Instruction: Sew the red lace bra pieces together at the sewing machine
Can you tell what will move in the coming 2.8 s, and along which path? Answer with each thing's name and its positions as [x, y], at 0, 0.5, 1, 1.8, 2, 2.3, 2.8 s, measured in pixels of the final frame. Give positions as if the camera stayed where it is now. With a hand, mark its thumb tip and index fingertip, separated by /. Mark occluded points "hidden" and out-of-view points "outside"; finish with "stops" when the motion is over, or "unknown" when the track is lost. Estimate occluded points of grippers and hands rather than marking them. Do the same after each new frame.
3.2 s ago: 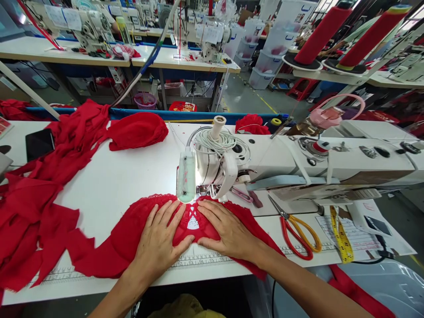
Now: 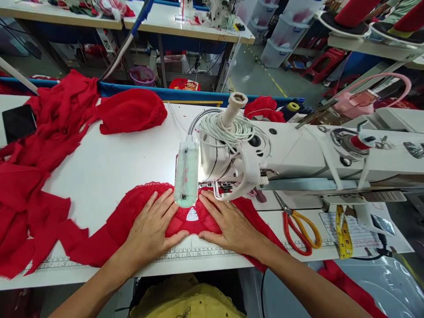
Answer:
red lace bra: [191, 217] [193, 216] [192, 219] [192, 221] [192, 221] [177, 266] [157, 314]
left hand: [187, 228]/[185, 194] [186, 231]/[183, 195] [177, 237]/[183, 197] [178, 242]/[183, 206] [184, 247]/[188, 225] [227, 275]/[214, 273] [79, 274]/[118, 232]
right hand: [200, 235]/[199, 196] [201, 241]/[200, 194] [209, 242]/[199, 197] [218, 227]/[211, 204] [235, 205]/[233, 192] [225, 305]/[217, 301] [259, 312]/[259, 288]

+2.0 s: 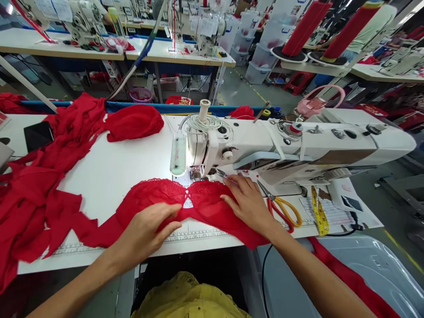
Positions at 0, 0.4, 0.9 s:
red lace bra: [187, 206] [175, 225] [160, 258]
left hand: [181, 221]/[184, 208] [210, 224]/[204, 233] [106, 221]/[128, 209]
right hand: [224, 192]/[221, 182] [211, 252]/[206, 250] [235, 249]/[239, 242]

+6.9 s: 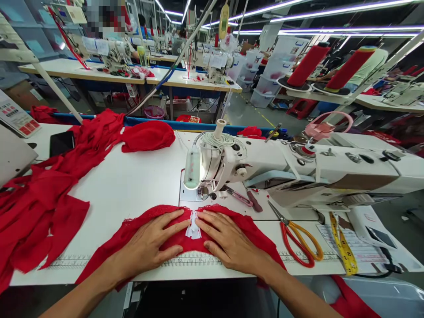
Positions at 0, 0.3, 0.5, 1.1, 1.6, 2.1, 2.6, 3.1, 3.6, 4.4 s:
left hand: [178, 241]/[190, 220] [178, 242]/[191, 220] [178, 242]/[190, 220] [176, 244]/[191, 221] [173, 254]/[191, 222] [173, 258]/[192, 223] stops
right hand: [206, 240]/[194, 219] [207, 246]/[197, 218] [207, 249]/[197, 217] [212, 252]/[197, 225] [219, 256]/[196, 225] [224, 254]/[196, 224] stops

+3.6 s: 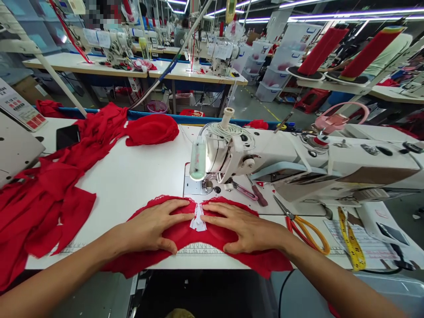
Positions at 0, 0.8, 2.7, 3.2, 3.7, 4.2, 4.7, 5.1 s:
pink-handled thread snips: [243, 191] [243, 191] [239, 184] [207, 233] [197, 239] [202, 239] [200, 240] [198, 238]
left hand: [177, 251]/[195, 216] [176, 250]/[196, 216] [178, 250]/[179, 233] [177, 241]/[178, 238] [180, 240]/[179, 243] [181, 237]/[184, 233] [182, 239]/[185, 236] [185, 237]/[185, 239]
right hand: [227, 248]/[199, 218] [227, 248]/[200, 218] [243, 191]/[239, 187] [211, 237]/[213, 240] [197, 241]/[205, 247] [202, 242]/[208, 250] stops

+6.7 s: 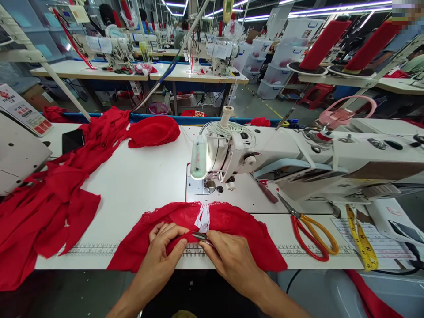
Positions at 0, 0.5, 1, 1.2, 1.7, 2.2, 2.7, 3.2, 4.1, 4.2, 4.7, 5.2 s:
red lace bra: [201, 223] [202, 224] [200, 226] [199, 228] [201, 227] [200, 225] [203, 231] [199, 232] [199, 221] stops
pink-handled thread snips: [203, 237] [201, 239] [206, 235] [194, 250] [197, 259] [195, 253] [231, 219] [250, 186] stops
left hand: [186, 238]/[188, 237] [188, 235]/[188, 243] [187, 235]/[188, 243] [186, 244]/[190, 239] [182, 236]/[192, 234] [174, 236]/[188, 227] [174, 243]/[183, 224] [183, 239]/[191, 219] [183, 240]/[192, 206] [181, 244]/[192, 206] [180, 247]/[192, 206] [180, 237]/[182, 217]
right hand: [204, 241]/[211, 250] [202, 243]/[207, 246] [200, 243]/[206, 242] [202, 243]/[195, 238] [205, 245]/[196, 238] [202, 245]/[195, 240] [232, 219]/[225, 214] [232, 236]/[213, 222] [217, 241]/[208, 208] [219, 247]/[208, 209] [226, 255]/[209, 207] [220, 250]/[206, 213]

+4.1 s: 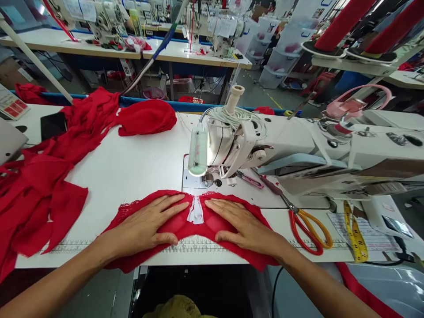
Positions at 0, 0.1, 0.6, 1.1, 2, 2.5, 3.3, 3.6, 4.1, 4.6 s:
red lace bra: [195, 216] [195, 217] [196, 215] [196, 218] outside outside outside outside outside outside
left hand: [179, 237]/[189, 201] [177, 241]/[188, 201] [175, 243]/[188, 201] [175, 233]/[178, 213] outside/[194, 285] outside/[184, 317] outside/[188, 316] outside/[190, 317] [196, 314]/[187, 311] [198, 314]/[186, 314]
right hand: [213, 238]/[205, 204] [216, 243]/[205, 204] [223, 251]/[206, 203] [217, 247]/[203, 209] [196, 305]/[189, 312] outside [209, 306]/[198, 305] [202, 317]/outside [205, 302]/[200, 315] [202, 299]/[202, 303]

